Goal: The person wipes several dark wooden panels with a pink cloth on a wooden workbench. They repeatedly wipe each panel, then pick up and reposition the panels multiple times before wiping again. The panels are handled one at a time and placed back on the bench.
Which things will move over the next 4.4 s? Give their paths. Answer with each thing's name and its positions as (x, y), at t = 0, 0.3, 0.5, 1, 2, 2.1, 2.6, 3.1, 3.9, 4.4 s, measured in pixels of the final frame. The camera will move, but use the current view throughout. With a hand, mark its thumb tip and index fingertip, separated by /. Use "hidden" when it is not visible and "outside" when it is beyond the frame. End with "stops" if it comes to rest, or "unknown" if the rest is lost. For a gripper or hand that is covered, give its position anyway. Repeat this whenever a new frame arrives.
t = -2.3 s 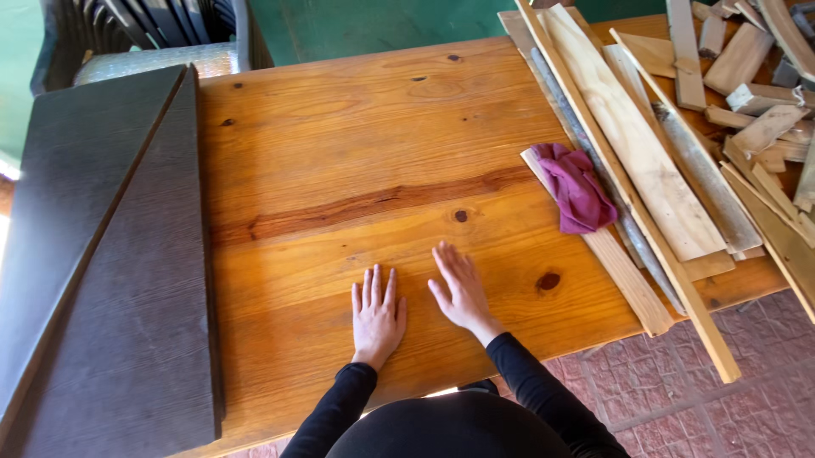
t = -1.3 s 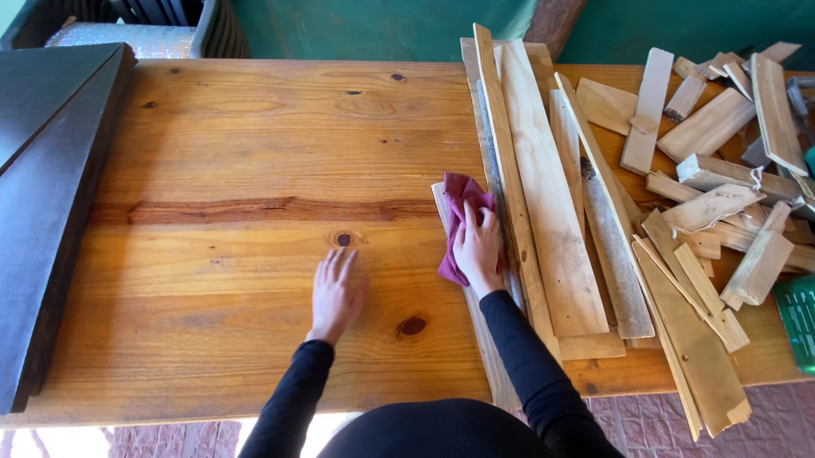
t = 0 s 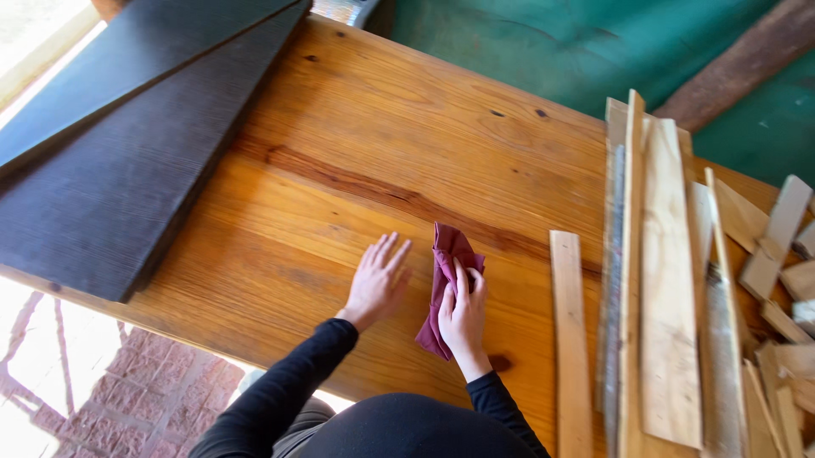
pink cloth: (450, 288) (312, 223) (229, 195) (185, 178) (199, 22) (217, 19) outside (246, 12) (227, 16) (220, 19)
left hand: (409, 270)/(411, 241) (270, 212)/(273, 183) (218, 207)/(225, 178) (201, 207)/(210, 181) (211, 67)/(218, 41) (230, 71)/(238, 50) (244, 68)/(254, 47) (243, 65)/(249, 52) (238, 68)/(242, 58) (209, 92)/(218, 72)
right hand: (452, 286)/(456, 260) (334, 232)/(340, 206) (262, 210)/(268, 184) (227, 195)/(230, 167) (238, 47)/(228, 16) (249, 41)/(241, 14) (296, 9)/outside (265, 38)/(256, 19) (249, 42)/(240, 24) (244, 40)/(235, 23)

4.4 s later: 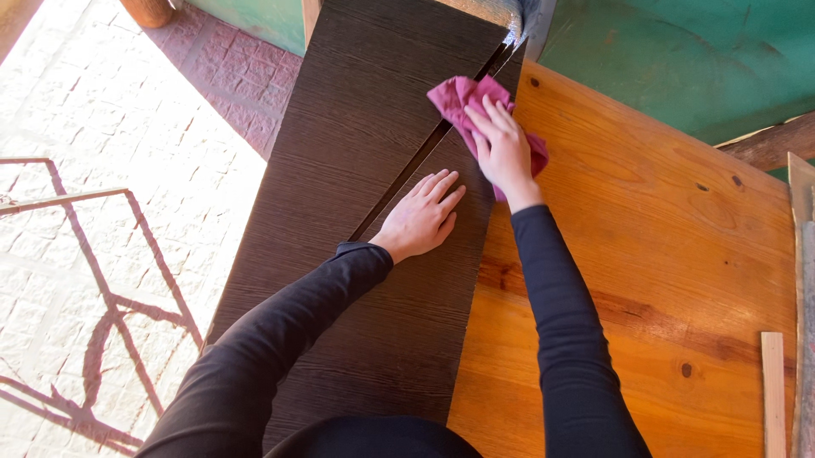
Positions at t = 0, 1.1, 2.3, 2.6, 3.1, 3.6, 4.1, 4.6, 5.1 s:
pink cloth: (486, 130) (474, 174) (447, 208) (443, 215) (417, 265) (427, 260) (423, 286) (400, 350) (375, 410)
left hand: (454, 217)/(464, 190) (444, 259)/(452, 226) (422, 335)/(431, 296) (418, 342)/(428, 304) (408, 372)/(416, 334) (378, 398)/(387, 362) (365, 430)/(377, 394) (353, 434)/(370, 402) outside/(350, 445)
right hand: (475, 130)/(465, 107) (459, 175)/(448, 151) (433, 215)/(418, 192) (430, 222)/(412, 200) (403, 276)/(382, 257) (412, 266)/(397, 243) (405, 291)/(392, 268) (384, 354)/(372, 331) (358, 422)/(340, 399)

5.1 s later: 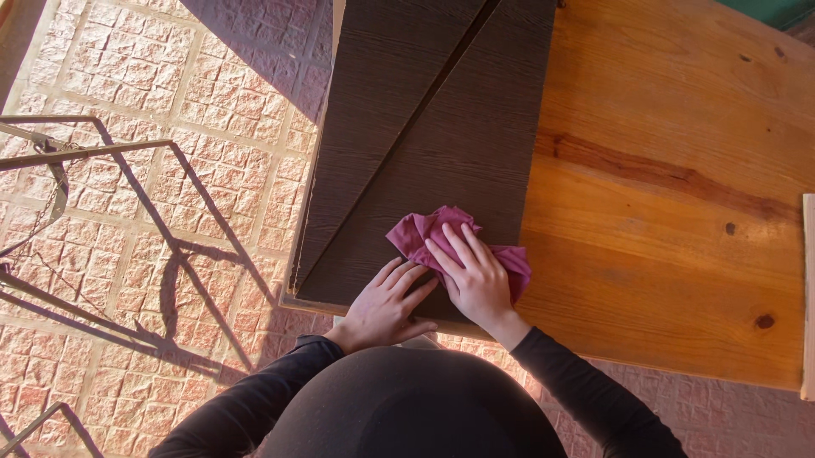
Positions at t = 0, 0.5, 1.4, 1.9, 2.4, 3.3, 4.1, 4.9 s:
pink cloth: (456, 252) (447, 190) (394, 258) (424, 264) (445, 195) (439, 272) (692, 277) (668, 287)
left hand: (439, 328)/(438, 280) (411, 335)/(427, 304) (409, 344)/(409, 323) (417, 336)/(409, 323) (413, 336)/(412, 326) (420, 312)/(406, 316) (665, 284)/(657, 259) (672, 297)/(679, 272)
right hand: (441, 266)/(425, 243) (420, 199)/(407, 174) (386, 289)/(358, 277) (423, 303)/(398, 291) (440, 224)/(423, 205) (448, 296)/(425, 288) (739, 279)/(748, 259) (722, 293)/(732, 272)

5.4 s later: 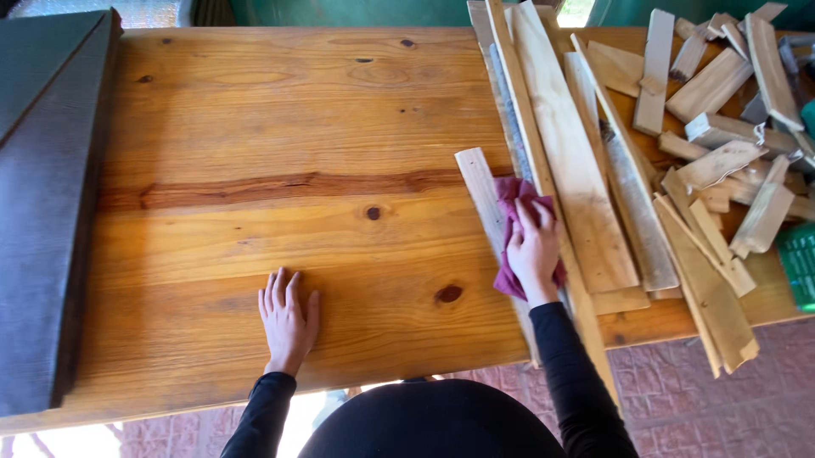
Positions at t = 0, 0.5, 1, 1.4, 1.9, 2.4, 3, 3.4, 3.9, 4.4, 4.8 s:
dark triangular wooden panel: (45, 261) (45, 261) (45, 261) (45, 261) (45, 261) (45, 261) (25, 292) (30, 293) (51, 303) (119, 302) (216, 307)
left hand: (316, 294)/(298, 273) (443, 297)/(429, 270) (409, 285)/(389, 256) (250, 289)/(228, 259) (224, 311)/(212, 277) (170, 302)/(142, 266) outside outside outside (56, 265)/(19, 247) (169, 274)/(130, 259)
right hand: (517, 223)/(517, 199) (505, 234)/(505, 213) (488, 232)/(501, 206) (320, 272)/(323, 244) (270, 292)/(261, 267) (236, 289)/(231, 263) (55, 291)/(98, 264) (67, 297)/(114, 267) (78, 298)/(123, 270) (145, 283)/(172, 256) (257, 286)/(275, 257)

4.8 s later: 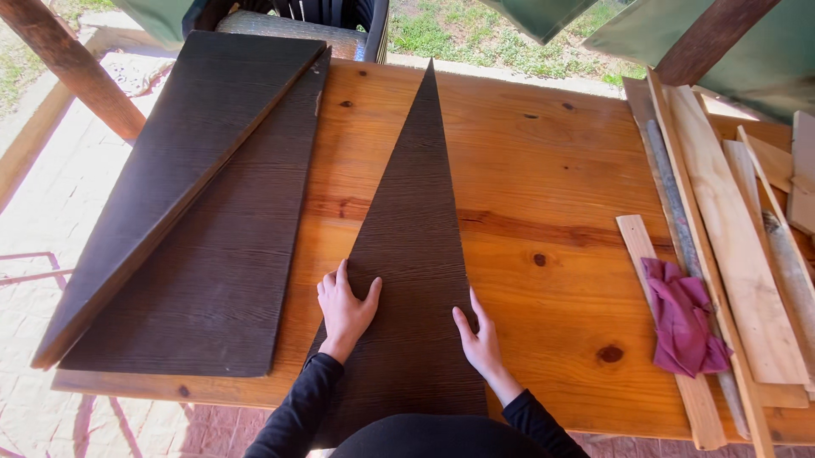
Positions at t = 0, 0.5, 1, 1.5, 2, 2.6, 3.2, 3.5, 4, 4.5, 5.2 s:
pink cloth: (683, 319) (683, 319) (683, 319) (683, 319) (683, 319) (683, 319) (683, 319) (683, 319) (672, 315) (613, 322) (525, 321)
dark triangular wooden panel: (401, 321) (433, 318) (508, 310) (549, 296) (546, 295) (553, 288) (558, 273) stops
left hand: (379, 283)/(344, 262) (416, 282)/(381, 256) (499, 275)/(463, 250) (545, 263)/(510, 242) (543, 276)/(513, 245) (553, 279)/(520, 242) (573, 344)/(574, 314) (568, 345)/(571, 317) (566, 345)/(569, 316) (567, 345)/(569, 316) (500, 336)/(498, 307)
right hand: (457, 311)/(469, 286) (492, 320)/(504, 296) (571, 309)/(579, 287) (616, 296)/(622, 279) (605, 299)/(618, 281) (608, 297)/(633, 274) (575, 346)/(575, 316) (588, 335)/(588, 308) (663, 304)/(682, 287) (614, 314)/(624, 289) (518, 316)/(522, 289)

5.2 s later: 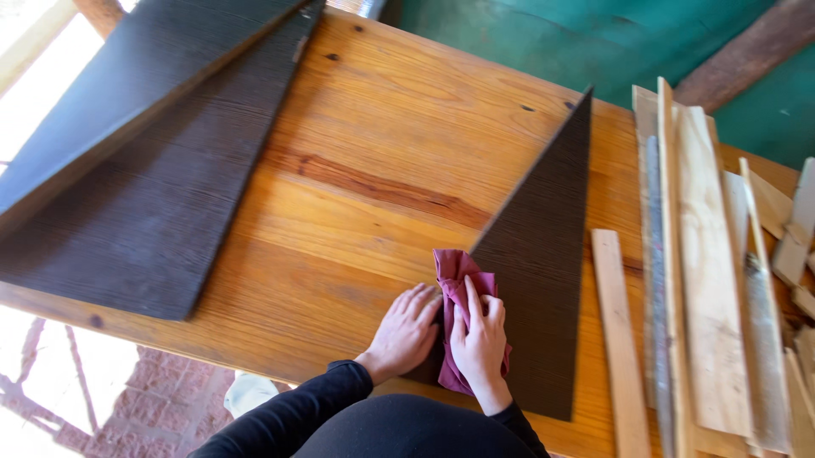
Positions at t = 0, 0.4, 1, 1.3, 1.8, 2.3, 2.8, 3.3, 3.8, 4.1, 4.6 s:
pink cloth: (467, 316) (280, 272) (210, 208) (160, 120) (189, 9) (251, 4) outside outside outside outside outside
left hand: (436, 326)/(441, 295) (252, 283)/(258, 252) (185, 227)/(193, 192) (146, 141)/(149, 106) (195, 40)/(195, 12) (213, 37)/(221, 19) (213, 34)/(219, 16) (213, 36)/(218, 16) (216, 39)/(219, 21) (198, 40)/(198, 16) (170, 29)/(175, 14)
right hand: (458, 308)/(468, 280) (277, 265)/(287, 235) (212, 206)/(215, 171) (167, 122)/(163, 84) (196, 14)/outside (245, 4)/outside outside outside (221, 2)/outside outside outside

